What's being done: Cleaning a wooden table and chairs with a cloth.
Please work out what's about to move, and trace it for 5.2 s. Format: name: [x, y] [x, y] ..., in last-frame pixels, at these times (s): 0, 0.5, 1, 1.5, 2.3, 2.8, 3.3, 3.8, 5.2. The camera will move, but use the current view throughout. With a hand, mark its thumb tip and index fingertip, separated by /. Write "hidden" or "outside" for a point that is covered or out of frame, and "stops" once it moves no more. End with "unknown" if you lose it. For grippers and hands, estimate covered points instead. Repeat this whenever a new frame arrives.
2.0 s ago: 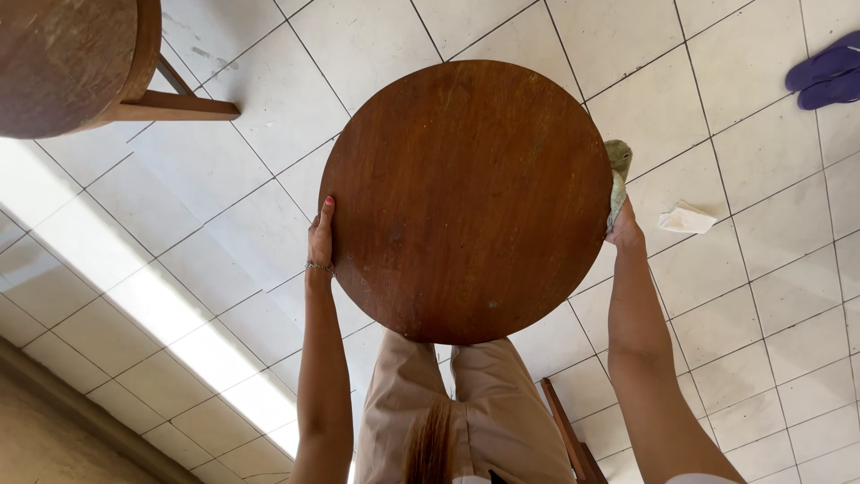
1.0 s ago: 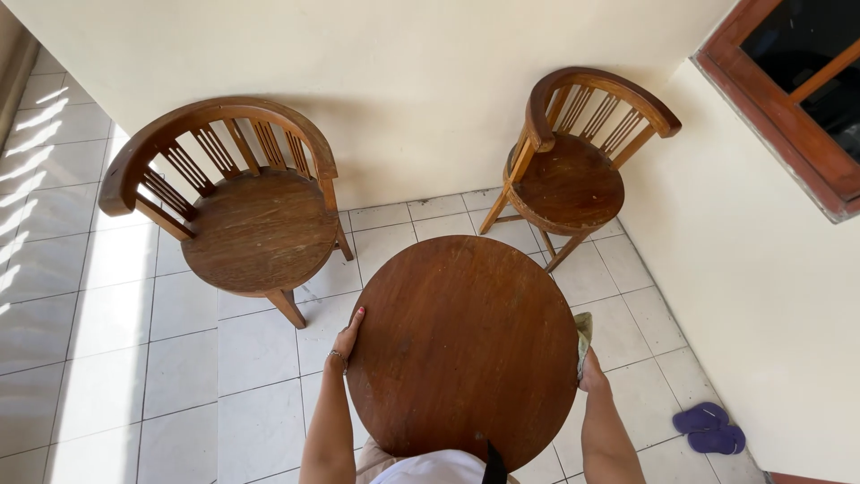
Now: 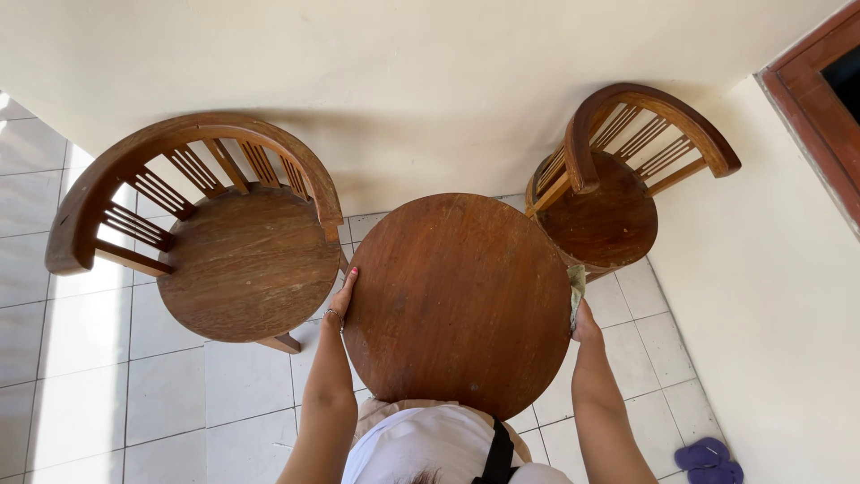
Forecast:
round wooden table: [457, 304] [477, 296] [475, 302] [465, 293] [453, 287] [453, 295] [449, 294] [456, 307] [468, 330]
light green cloth: [576, 292] [566, 264] [556, 266] [551, 255] [543, 252] [541, 262] [541, 262] [547, 276] [560, 296]
left hand: [355, 268]/[348, 288] [366, 275]/[353, 306] [364, 293]/[355, 327] [360, 294]/[352, 320] [343, 299]/[345, 320] [346, 312]/[349, 338] [344, 319]/[348, 348] [351, 333]/[352, 360] [364, 367]/[359, 391]
right hand: [565, 284]/[551, 287] [563, 260]/[549, 269] [554, 261]/[541, 271] [548, 253]/[536, 263] [543, 250]/[531, 259] [543, 256]/[534, 265] [541, 259]/[533, 269] [548, 271]/[538, 281] [561, 298]/[555, 308]

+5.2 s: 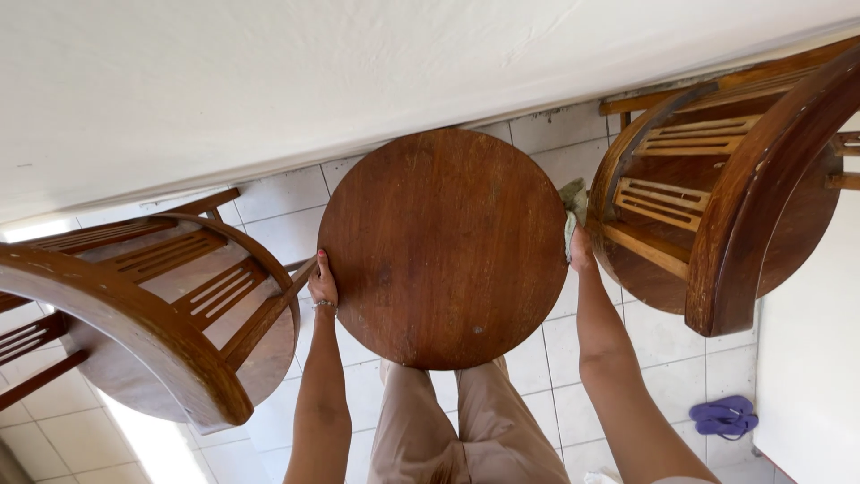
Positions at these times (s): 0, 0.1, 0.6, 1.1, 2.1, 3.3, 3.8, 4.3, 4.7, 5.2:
round wooden table: [442, 249] [443, 262] [214, 307] stops
light green cloth: [574, 211] [574, 220] [499, 305] [487, 261] [410, 296] [329, 138] [331, 207] [331, 196] [324, 176] [337, 150]
wooden chair with curved slatted back: [168, 316] [168, 316] [168, 316] [168, 316] [168, 316] [168, 316] [168, 316] [168, 316] [177, 290] [153, 233]
left hand: [321, 253]/[319, 267] [322, 258]/[320, 273] [434, 327]/[404, 304] [426, 340]/[391, 320] [411, 357]/[385, 343] [378, 278]/[365, 264] [385, 278]/[365, 265] [190, 310]/[163, 312] [109, 301]/[60, 303] [78, 242]/[56, 235]
right hand: [573, 217]/[562, 221] [576, 217]/[569, 225] [469, 326]/[497, 288] [451, 286]/[480, 250] [428, 328]/[399, 299] [340, 184]/[327, 119] [346, 251]/[328, 191] [345, 236]/[329, 183] [308, 194]/[329, 130] [321, 169]/[354, 121]

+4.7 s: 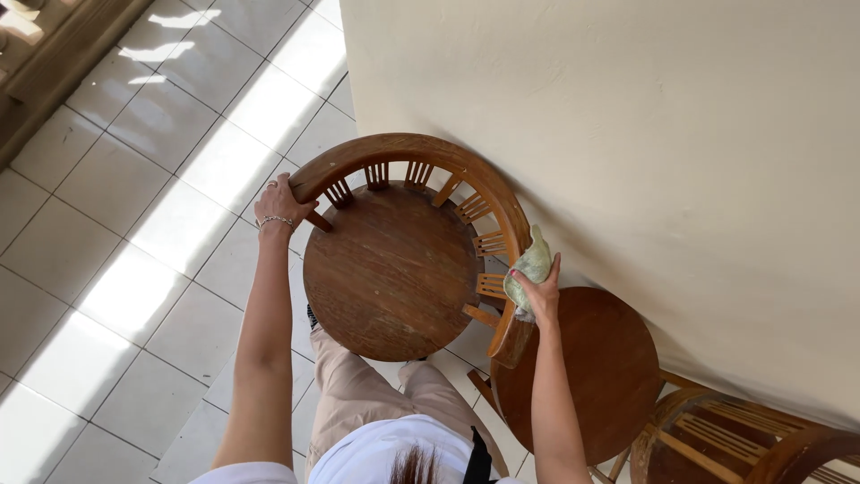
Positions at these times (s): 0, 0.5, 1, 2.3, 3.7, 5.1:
light green cloth: [529, 272] [554, 266] [557, 257] [443, 62] [368, 118] [349, 102]
wooden chair with curved slatted back: [396, 258] [419, 212] [428, 192] [429, 169] [437, 183] [437, 183]
left hand: [319, 203]/[286, 170] [354, 157]/[338, 133] [360, 127]/[344, 100] [360, 71]/[349, 75] [321, 77]/[313, 50] [330, 84]/[329, 69]
right hand: [511, 272]/[562, 251] [534, 266]/[582, 263] [527, 265]/[574, 263] [431, 87]/[443, 59] [339, 109]/[386, 118] [318, 114]/[357, 94]

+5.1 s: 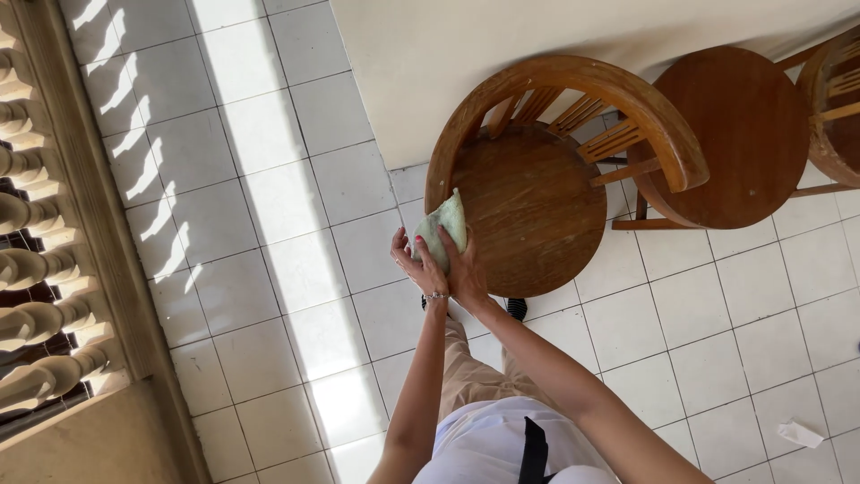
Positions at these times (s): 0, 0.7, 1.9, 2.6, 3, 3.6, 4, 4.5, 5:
light green cloth: [441, 231] [455, 222] [441, 266] [430, 237] [436, 224] [432, 252] [437, 230] [453, 264] [445, 278]
left hand: [418, 237]/[400, 229] [447, 203]/[415, 193] [443, 189]/[412, 186] [425, 175]/[395, 168] [427, 172]/[395, 160] [427, 172]/[395, 161] [430, 174]/[397, 161] [429, 174]/[396, 159] [492, 251]/[488, 230]
right hand: [428, 263]/[444, 220] [419, 265]/[450, 215] [424, 275]/[439, 240] [417, 284]/[433, 230] [410, 255]/[422, 217] [411, 263]/[412, 227] [421, 250]/[425, 230] [444, 277]/[443, 259] [449, 302]/[441, 279]

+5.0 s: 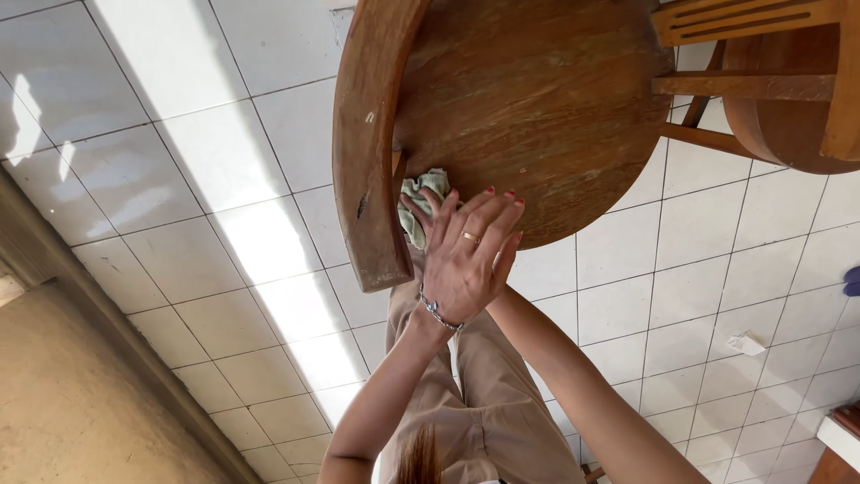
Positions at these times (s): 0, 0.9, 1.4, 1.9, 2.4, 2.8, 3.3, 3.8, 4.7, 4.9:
light green cloth: [425, 204] [488, 253] [551, 227] [536, 188] [462, 185] [466, 142] [477, 95] [445, 73] [441, 91] [464, 60]
left hand: [514, 234]/[517, 201] [421, 249]/[400, 232] [452, 240]/[394, 218] [488, 249]/[415, 211] [466, 220]/[437, 196] [482, 238]/[414, 201] [477, 245]/[413, 212] [462, 225]/[421, 191] [463, 155]/[425, 124] [480, 171]/[421, 112]
right hand: [426, 241]/[420, 206] [463, 269]/[474, 238] [519, 235]/[546, 204] [516, 208]/[523, 167] [467, 223]/[451, 199] [452, 172]/[453, 144] [477, 135]/[462, 85] [435, 96]/[413, 54] [417, 111]/[392, 85] [451, 67]/[426, 34]

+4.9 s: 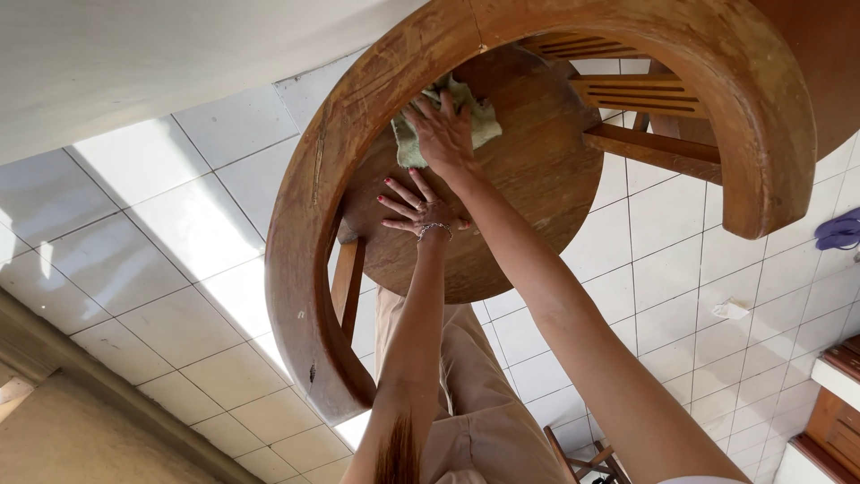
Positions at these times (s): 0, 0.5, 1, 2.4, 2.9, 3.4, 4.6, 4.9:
light green cloth: [445, 121] [414, 126] [429, 145] [501, 103] [503, 161] [493, 102] [479, 127] [522, 160]
left hand: [474, 220]/[409, 170] [474, 219]/[402, 172] [469, 225]/[415, 184] [471, 221]/[403, 170] [470, 225]/[401, 173] [472, 225]/[402, 174] [464, 235]/[394, 184] [464, 238]/[393, 188]
right hand: [433, 129]/[405, 102] [397, 121]/[395, 95] [422, 164]/[411, 110] [504, 109]/[513, 49] [517, 157]/[511, 110] [477, 109]/[500, 61] [473, 138]/[495, 90] [518, 167]/[539, 135]

